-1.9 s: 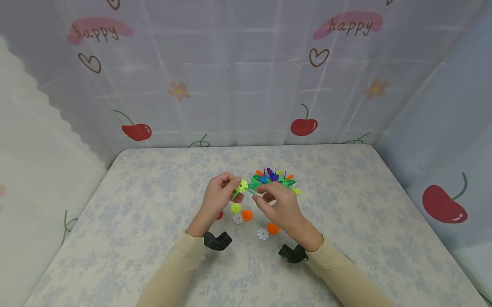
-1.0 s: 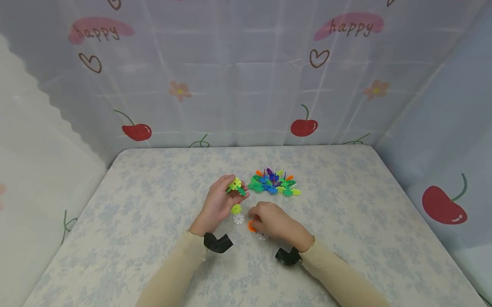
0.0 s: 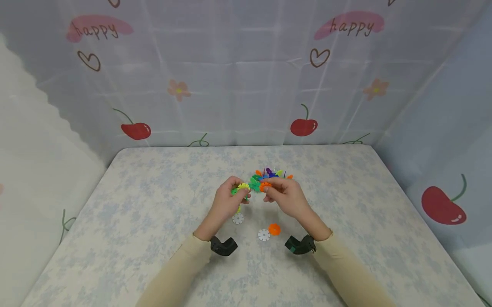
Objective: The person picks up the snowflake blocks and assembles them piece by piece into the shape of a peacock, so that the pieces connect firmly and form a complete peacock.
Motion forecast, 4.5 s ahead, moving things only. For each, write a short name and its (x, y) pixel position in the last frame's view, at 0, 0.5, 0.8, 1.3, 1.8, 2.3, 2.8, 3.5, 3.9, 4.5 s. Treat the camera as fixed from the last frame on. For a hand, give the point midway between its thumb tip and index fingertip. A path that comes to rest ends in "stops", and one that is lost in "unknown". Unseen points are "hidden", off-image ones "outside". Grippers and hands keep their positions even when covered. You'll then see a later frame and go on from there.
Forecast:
yellow and green snowflake block assembly: (241, 188) (247, 197) (248, 198) (249, 199) (249, 199) (252, 196) (239, 184) (236, 188) (245, 197) (246, 201)
orange snowflake block: (264, 186) (261, 195) (262, 197) (261, 198) (259, 200) (259, 189) (240, 173) (236, 177) (247, 184) (249, 186)
white snowflake block: (238, 218) (238, 218) (238, 218) (238, 218) (238, 218) (238, 218) (235, 220) (258, 206) (259, 189) (256, 192)
left hand: (249, 189) (255, 198) (256, 199) (256, 199) (256, 195) (256, 187) (240, 174) (238, 179) (248, 185) (253, 187)
right hand: (263, 188) (264, 191) (264, 192) (262, 194) (261, 194) (266, 181) (241, 229) (262, 203) (264, 190) (261, 195)

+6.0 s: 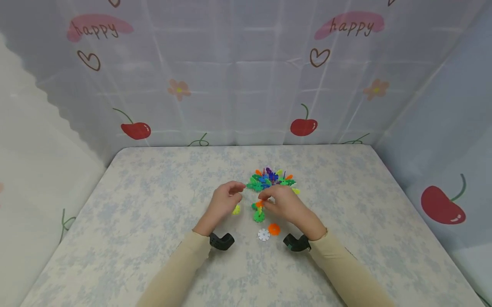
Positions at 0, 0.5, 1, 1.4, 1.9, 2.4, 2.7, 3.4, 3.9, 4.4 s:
yellow and green snowflake block assembly: (258, 211) (263, 209) (268, 204) stops
orange snowflake block: (260, 205) (266, 203) (272, 200) (277, 198) stops
yellow snowflake block: (236, 209) (236, 209) (236, 207) (236, 208) (236, 209) (236, 210) (235, 210) (242, 188) (250, 194) (246, 190)
orange snowflake block: (274, 229) (274, 229) (274, 229) (273, 229) (272, 229) (271, 228) (271, 234) (261, 188) (256, 193) (254, 190)
left hand: (246, 191) (236, 197) (241, 202) (239, 205) (240, 209) (238, 211) (239, 212) (249, 190) (251, 196) (249, 190)
right hand: (262, 202) (265, 197) (266, 228) (267, 237) (269, 235) (279, 230) (277, 233) (264, 191) (259, 196) (257, 190)

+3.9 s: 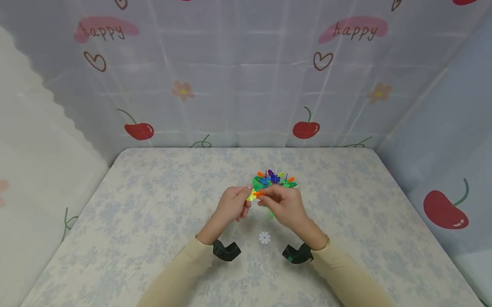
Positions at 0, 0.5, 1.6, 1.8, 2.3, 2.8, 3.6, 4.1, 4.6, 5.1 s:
yellow snowflake block: (252, 195) (248, 192) (253, 190) (252, 189) (246, 182) (246, 184) (253, 188) (254, 189) (255, 189) (259, 187)
orange snowflake block: (258, 194) (256, 192) (261, 193) (261, 192) (255, 187) (254, 179) (257, 179) (255, 180) (256, 181) (268, 182)
white snowflake block: (264, 238) (264, 238) (264, 238) (264, 238) (264, 236) (261, 218) (266, 189) (264, 191) (263, 192) (265, 195)
left hand: (253, 197) (251, 192) (256, 193) (255, 190) (250, 186) (247, 184) (254, 188) (254, 189) (255, 189) (244, 188)
right hand: (261, 197) (259, 192) (261, 196) (263, 192) (268, 238) (265, 221) (266, 192) (265, 193) (262, 193) (267, 193)

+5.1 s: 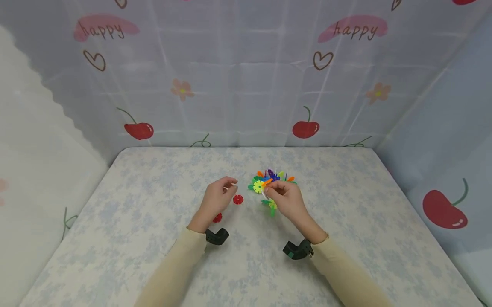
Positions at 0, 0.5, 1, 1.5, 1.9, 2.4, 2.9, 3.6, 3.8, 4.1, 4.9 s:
yellow snowflake block: (258, 187) (256, 188) (259, 187) (259, 192) (258, 194) (264, 186) (268, 182) (274, 178) (268, 181) (259, 187) (260, 199)
orange snowflake block: (268, 182) (265, 184) (268, 182) (267, 186) (266, 187) (273, 180) (277, 177) (282, 181) (276, 185) (266, 193) (259, 207)
white snowflake block: (264, 195) (262, 198) (264, 199) (265, 201) (267, 203) (271, 193) (274, 191) hidden hidden hidden hidden
red snowflake block: (238, 200) (237, 205) (244, 188) (248, 191) (247, 194) (254, 186) (258, 182) (264, 172) (258, 176) (251, 180) (260, 190)
red snowflake block: (218, 217) (218, 217) (218, 217) (218, 217) (218, 217) (218, 217) (226, 207) (237, 193) (241, 183) (241, 184) (244, 190)
left hand: (243, 188) (239, 206) (249, 194) (253, 194) (253, 196) (236, 204) (222, 217) (240, 199) (249, 185) (250, 186) (248, 190)
right hand: (267, 193) (265, 194) (269, 193) (270, 195) (268, 198) (273, 191) (277, 187) (283, 185) (279, 189) (270, 190) (266, 194)

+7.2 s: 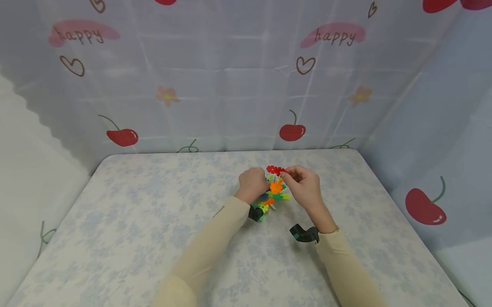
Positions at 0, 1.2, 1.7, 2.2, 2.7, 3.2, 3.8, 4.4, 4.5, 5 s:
large multicolored snowflake block assembly: (274, 191) (251, 170) (245, 184) (245, 186) (246, 191) (244, 190) (255, 194) (263, 198) (265, 196) (282, 185)
yellow snowflake block: (276, 178) (284, 175) (273, 189) (270, 191) (269, 195) (265, 195) hidden hidden hidden hidden
orange snowflake block: (276, 188) (282, 185) (273, 199) (267, 201) (268, 205) (263, 205) (271, 206) (278, 211) (279, 208) (292, 200)
white snowflake block: hidden hidden hidden hidden hidden hidden hidden (282, 189) (283, 188) (301, 180)
red snowflake block: (279, 171) (286, 168) (273, 181) (269, 182) (268, 187) (264, 187) (271, 191) (283, 193) (285, 192) (302, 184)
red snowflake block: (271, 169) (277, 166) (263, 180) (259, 182) (258, 187) (255, 186) (264, 190) hidden hidden hidden
left hand: (266, 186) (248, 168) (244, 180) (242, 183) (245, 185) (243, 184) (253, 189) (261, 192) (260, 189) (255, 205)
right hand: (285, 175) (291, 171) (279, 183) (275, 186) (273, 191) (269, 192) (273, 185) (272, 191) (275, 189) (290, 181)

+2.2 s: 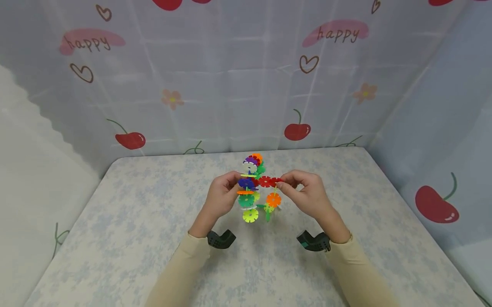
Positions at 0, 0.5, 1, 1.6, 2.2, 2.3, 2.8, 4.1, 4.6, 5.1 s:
yellow and green snowflake block assembly: (268, 209) (268, 209) (268, 209) hidden hidden hidden (269, 207) (250, 201) stops
large multicolored snowflake block assembly: (251, 186) (252, 190) (250, 190) (261, 194) (270, 197) (271, 195) (288, 184) (286, 186) (279, 194) (275, 193)
orange snowflake block: hidden hidden hidden hidden hidden hidden (275, 202) (255, 189) (254, 184) (252, 184)
orange snowflake block: (273, 200) (274, 204) (269, 204) (277, 206) (284, 210) (285, 207) (298, 199) (297, 202) (291, 207) (288, 206)
white snowflake block: hidden hidden hidden hidden (287, 188) (289, 187) (307, 179) (304, 180) (295, 184) (291, 185)
red snowflake block: (274, 182) (273, 186) (269, 186) (277, 190) (289, 192) (291, 191) (307, 182) hidden hidden (292, 189)
left hand: (248, 183) (251, 185) (248, 184) (258, 188) (267, 191) (265, 189) (261, 205) (259, 195) (258, 188) (256, 187)
right hand: (280, 186) (278, 190) (275, 191) (278, 184) (278, 191) (280, 188) (296, 180) (293, 182) (285, 187) (281, 186)

